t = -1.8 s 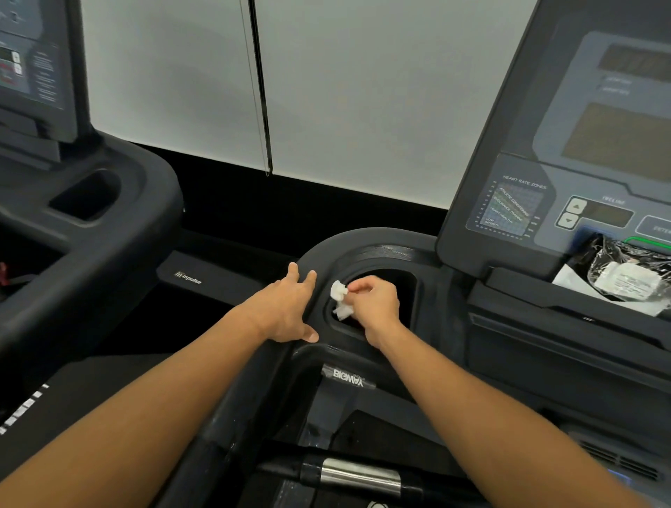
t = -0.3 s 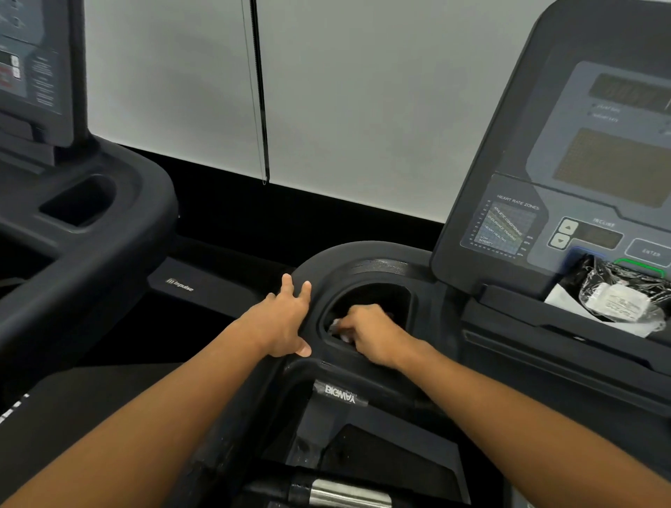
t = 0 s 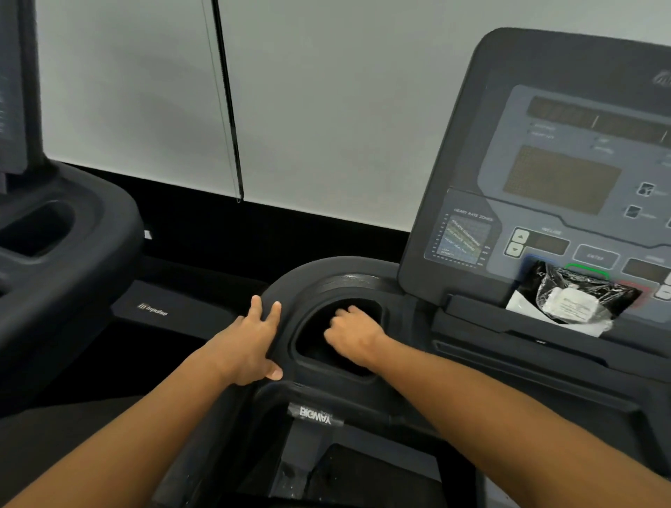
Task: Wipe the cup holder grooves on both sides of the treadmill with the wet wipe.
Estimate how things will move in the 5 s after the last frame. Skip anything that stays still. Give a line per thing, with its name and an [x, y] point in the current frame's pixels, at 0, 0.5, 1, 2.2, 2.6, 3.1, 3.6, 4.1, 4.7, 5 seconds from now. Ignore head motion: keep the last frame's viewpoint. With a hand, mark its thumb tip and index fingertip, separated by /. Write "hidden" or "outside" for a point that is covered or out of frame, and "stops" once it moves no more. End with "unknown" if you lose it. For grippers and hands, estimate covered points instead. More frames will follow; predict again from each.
crumpled white wet wipe: [311, 348] [311, 346] [310, 344] hidden hidden [283, 367] [376, 408] [287, 395] [306, 401] [272, 401]
left hand: [281, 370]/[278, 296] [280, 372]/[277, 297] [279, 373]/[276, 296] [280, 372]/[274, 298] [279, 370]/[271, 300] [277, 369]/[274, 300] [274, 369]/[272, 300] [273, 369]/[272, 300] [272, 365]/[272, 302] [266, 357]/[273, 301]
right hand: [335, 338]/[335, 341] [350, 349]/[343, 349] [317, 347]/[312, 339] [353, 341]/[358, 341] [348, 353]/[348, 359] [302, 373]/[286, 371] [395, 406]/[376, 413] [312, 410]/[297, 404] [319, 414]/[313, 409] [293, 410]/[284, 400]

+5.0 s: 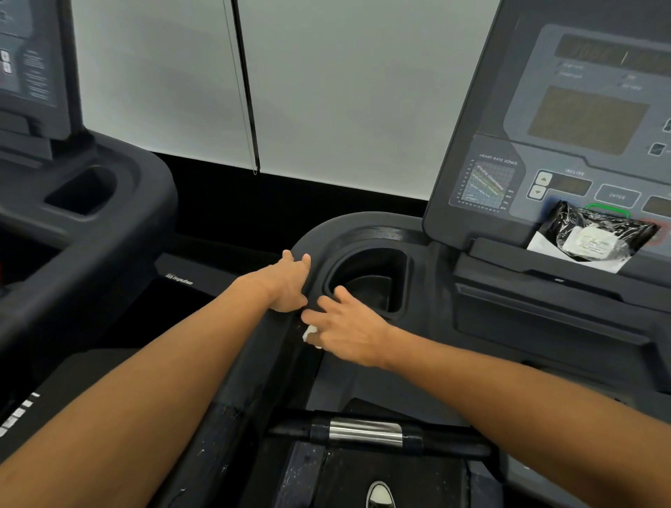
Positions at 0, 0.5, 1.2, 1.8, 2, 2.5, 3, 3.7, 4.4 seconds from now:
crumpled white wet wipe: [310, 334] [376, 350] [295, 318] [335, 295] [362, 298] [440, 296] [421, 324] [420, 319] [432, 251]
left hand: [303, 298]/[306, 250] [303, 299]/[304, 253] [289, 274]/[304, 251] [327, 276]/[331, 252] [332, 307]/[335, 262] [354, 318]/[349, 262] [353, 321]/[352, 258] [353, 321]/[350, 261] [350, 322]/[358, 257]
right hand: [330, 341]/[321, 334] [383, 358]/[385, 355] [304, 334]/[289, 320] [348, 302]/[346, 288] [377, 312]/[376, 298] [460, 313]/[453, 297] [430, 335]/[425, 327] [423, 331]/[419, 320] [394, 266]/[420, 258]

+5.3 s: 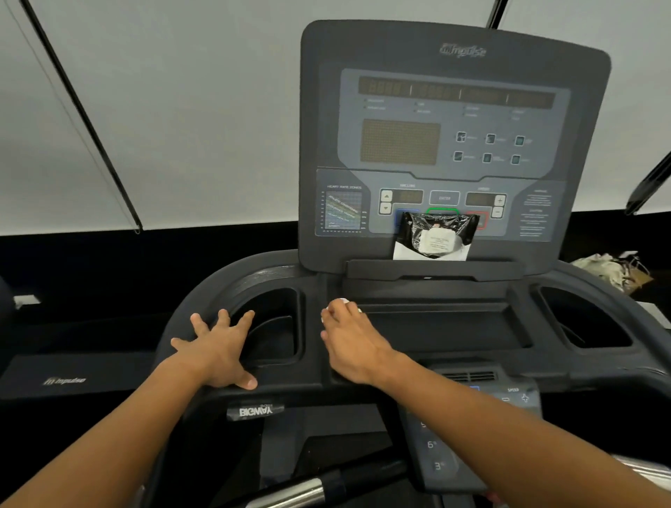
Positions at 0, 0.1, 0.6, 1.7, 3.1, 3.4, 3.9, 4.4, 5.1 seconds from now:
crumpled white wet wipe: [345, 302] [343, 299] [400, 293] [464, 303] [495, 300] [495, 299] [464, 321] [397, 344] [441, 346]
left hand: [265, 377]/[256, 302] [295, 362]/[286, 293] [364, 349]/[348, 292] [356, 351]/[341, 295] [362, 351]/[340, 295] [360, 351]/[338, 300] [389, 353]/[372, 309] [371, 372]/[357, 313] [368, 373]/[362, 305]
right hand: [325, 329]/[326, 311] [324, 330]/[326, 308] [407, 325]/[390, 295] [478, 313]/[468, 299] [517, 314]/[494, 299] [509, 307]/[497, 301] [486, 326]/[472, 324] [398, 345]/[395, 338] [457, 345]/[445, 348]

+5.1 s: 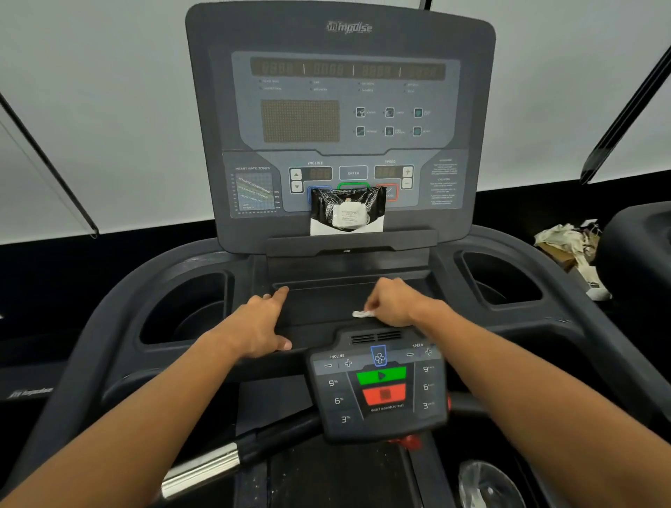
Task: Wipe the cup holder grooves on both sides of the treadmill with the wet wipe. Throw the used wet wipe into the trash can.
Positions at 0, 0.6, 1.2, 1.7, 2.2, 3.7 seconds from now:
crumpled white wet wipe: [363, 313] [391, 276] [518, 170] outside outside outside
left hand: [290, 344]/[285, 281] [321, 299]/[306, 248] [432, 231]/[397, 141] outside outside outside/[476, 507]
right hand: [376, 311]/[367, 315] [411, 278]/[396, 273] [564, 192]/[527, 153] outside outside outside

